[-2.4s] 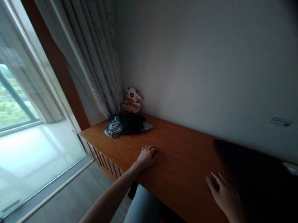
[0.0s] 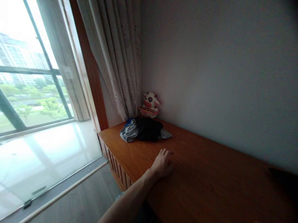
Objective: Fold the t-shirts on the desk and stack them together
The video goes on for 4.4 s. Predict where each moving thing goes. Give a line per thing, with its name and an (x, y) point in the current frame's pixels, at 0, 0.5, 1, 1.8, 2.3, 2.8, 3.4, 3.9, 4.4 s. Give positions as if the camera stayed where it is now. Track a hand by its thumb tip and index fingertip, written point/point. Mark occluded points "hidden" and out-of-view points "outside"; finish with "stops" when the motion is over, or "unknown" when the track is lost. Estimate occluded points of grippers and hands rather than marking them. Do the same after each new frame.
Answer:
black t-shirt with chest logo: (149, 129) (150, 128) (163, 127) (225, 173) (226, 188) (237, 196) (224, 178) (224, 183) (219, 182)
left hand: (171, 162)/(175, 154) (153, 139)/(149, 129) (171, 125)/(172, 123) (188, 166)/(194, 160) unknown

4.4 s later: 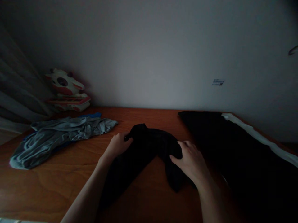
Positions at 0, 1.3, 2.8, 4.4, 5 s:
black t-shirt with chest logo: (147, 149) hidden (143, 133) (147, 143) (149, 150)
right hand: (173, 154)/(176, 144) (192, 144)/(192, 132) (172, 132)/(172, 134) (203, 134)/(195, 142) (191, 146)/(188, 150)

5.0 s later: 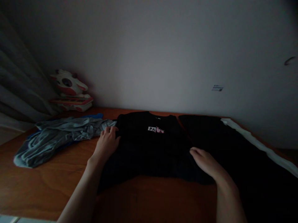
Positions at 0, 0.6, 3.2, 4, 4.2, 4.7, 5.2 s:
black t-shirt with chest logo: (150, 152) (153, 152) (148, 160) (145, 164) stops
left hand: (120, 136)/(118, 132) (97, 171)/(106, 165) (108, 126)/(107, 125) (105, 128)/(102, 132) (108, 126)/(106, 128) (111, 117)/(108, 115) (112, 147)/(115, 137)
right hand: (191, 149)/(187, 153) (203, 172)/(192, 165) (179, 153)/(179, 146) (178, 156)/(177, 148) (178, 156)/(177, 148) (178, 155)/(178, 149) (180, 154)/(180, 147)

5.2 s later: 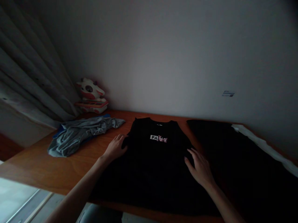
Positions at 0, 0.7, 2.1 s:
left hand: (126, 146)/(128, 137) (123, 143)/(125, 140) (146, 136)/(147, 129)
right hand: (188, 157)/(188, 150) (146, 131)/(149, 131) (148, 149)/(145, 148)

